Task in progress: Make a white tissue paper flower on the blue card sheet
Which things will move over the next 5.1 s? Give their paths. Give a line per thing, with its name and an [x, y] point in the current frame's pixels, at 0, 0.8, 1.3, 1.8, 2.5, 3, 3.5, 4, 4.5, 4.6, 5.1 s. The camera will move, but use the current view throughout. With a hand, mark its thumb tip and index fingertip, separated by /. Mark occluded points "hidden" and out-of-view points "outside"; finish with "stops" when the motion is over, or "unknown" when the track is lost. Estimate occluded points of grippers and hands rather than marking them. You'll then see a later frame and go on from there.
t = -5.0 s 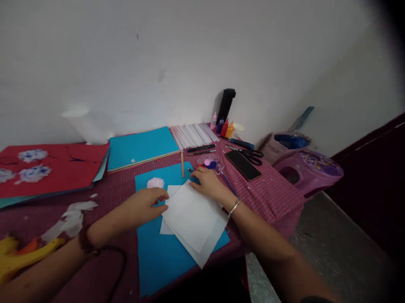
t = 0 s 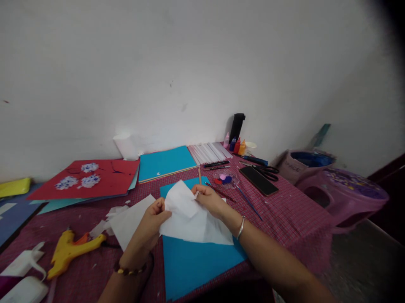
white tissue sheet: [183, 215] [181, 214] [180, 212] [184, 232] [191, 224] [190, 224] [179, 215] [172, 213] [185, 245] [189, 247] [190, 246]
left hand: [175, 213]/[171, 210] [173, 213]/[175, 209] [181, 214]/[181, 207] [183, 214]/[181, 216] [184, 214]/[186, 216] [183, 212]/[183, 215] [170, 203]/[168, 204] [165, 201]/[161, 207] [163, 213]/[169, 206] [177, 219]/[176, 197] [184, 213]/[182, 213]
right hand: [194, 198]/[192, 198] [192, 199]/[189, 188] [186, 208]/[184, 208] [183, 212]/[184, 211] [185, 208]/[174, 205] [184, 208]/[173, 204] [186, 204]/[185, 210] [172, 245]/[182, 228] [187, 222]/[187, 215] [187, 219]/[185, 216] [186, 210]/[186, 208]

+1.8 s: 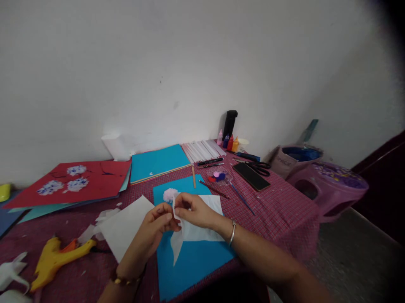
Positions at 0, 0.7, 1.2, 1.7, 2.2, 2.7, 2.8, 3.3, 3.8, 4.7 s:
white tissue sheet: [177, 231] [184, 223] [182, 223] [171, 215] [164, 213] [177, 245] [180, 247] [183, 246] [177, 243] [174, 243]
left hand: [175, 214]/[173, 216] [176, 214]/[178, 215] [176, 211]/[176, 215] [162, 203]/[160, 204] [157, 202]/[152, 208] [152, 215]/[159, 207] [168, 219]/[167, 198] [177, 213]/[175, 213] [170, 207]/[175, 222] [174, 210]/[172, 211]
right hand: [175, 211]/[176, 211] [177, 207]/[166, 205] [176, 208]/[165, 204] [178, 204]/[178, 209] [165, 246]/[175, 228] [178, 222]/[179, 214] [178, 219]/[177, 216] [178, 209]/[179, 207] [179, 212]/[175, 215] [175, 213]/[173, 216]

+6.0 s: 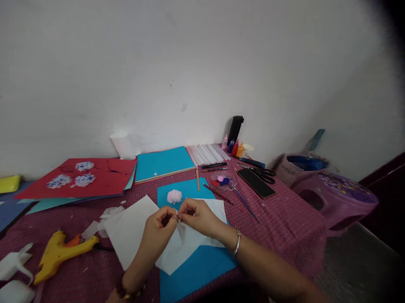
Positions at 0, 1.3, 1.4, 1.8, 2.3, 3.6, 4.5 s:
white tissue sheet: [179, 244] [182, 243] [184, 242] [186, 241] [181, 258] [177, 295] [171, 278]
left hand: [177, 216]/[176, 220] [176, 219]/[176, 224] [174, 218]/[174, 224] [169, 255]/[164, 265] [189, 292]/[191, 297] outside/[174, 300] [186, 302]/[183, 291]
right hand: [178, 217]/[180, 216] [183, 207]/[185, 207] [186, 203]/[188, 203] [203, 216]/[198, 216] outside/[183, 263] [191, 270]/[193, 272] outside/[201, 300]

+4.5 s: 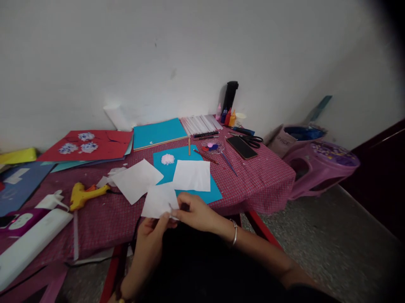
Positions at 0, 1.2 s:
white tissue sheet: [160, 202] [159, 213]
left hand: [170, 214]/[170, 211] [147, 219]/[148, 202]
right hand: [173, 214]/[181, 213] [182, 188]/[183, 190]

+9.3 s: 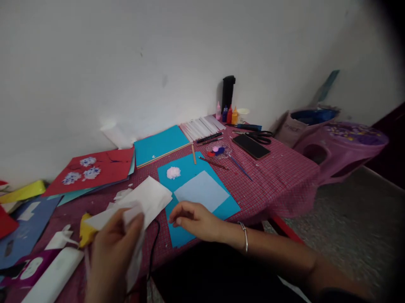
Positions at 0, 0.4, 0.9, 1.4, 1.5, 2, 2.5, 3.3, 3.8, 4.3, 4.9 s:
white tissue sheet: [132, 240] [182, 206] [187, 217] [184, 220] [185, 220] [185, 222] stops
left hand: [156, 210]/[154, 213] [192, 201]/[188, 205] [192, 208]/[192, 209] [188, 209]/[189, 211] [187, 209]/[187, 212] [190, 212]/[188, 215] [189, 213]/[189, 217] [187, 214]/[189, 219] [188, 213]/[189, 219] [188, 214]/[190, 218] [192, 215]/[193, 218]
right hand: [177, 221]/[172, 221] [196, 204]/[192, 200] [197, 203]/[194, 203] [191, 206]/[193, 209] [192, 206]/[194, 210] [193, 209]/[195, 216] [192, 209]/[194, 215] [192, 210]/[194, 217] [193, 211]/[195, 218] [193, 211]/[193, 217] [192, 213]/[194, 213]

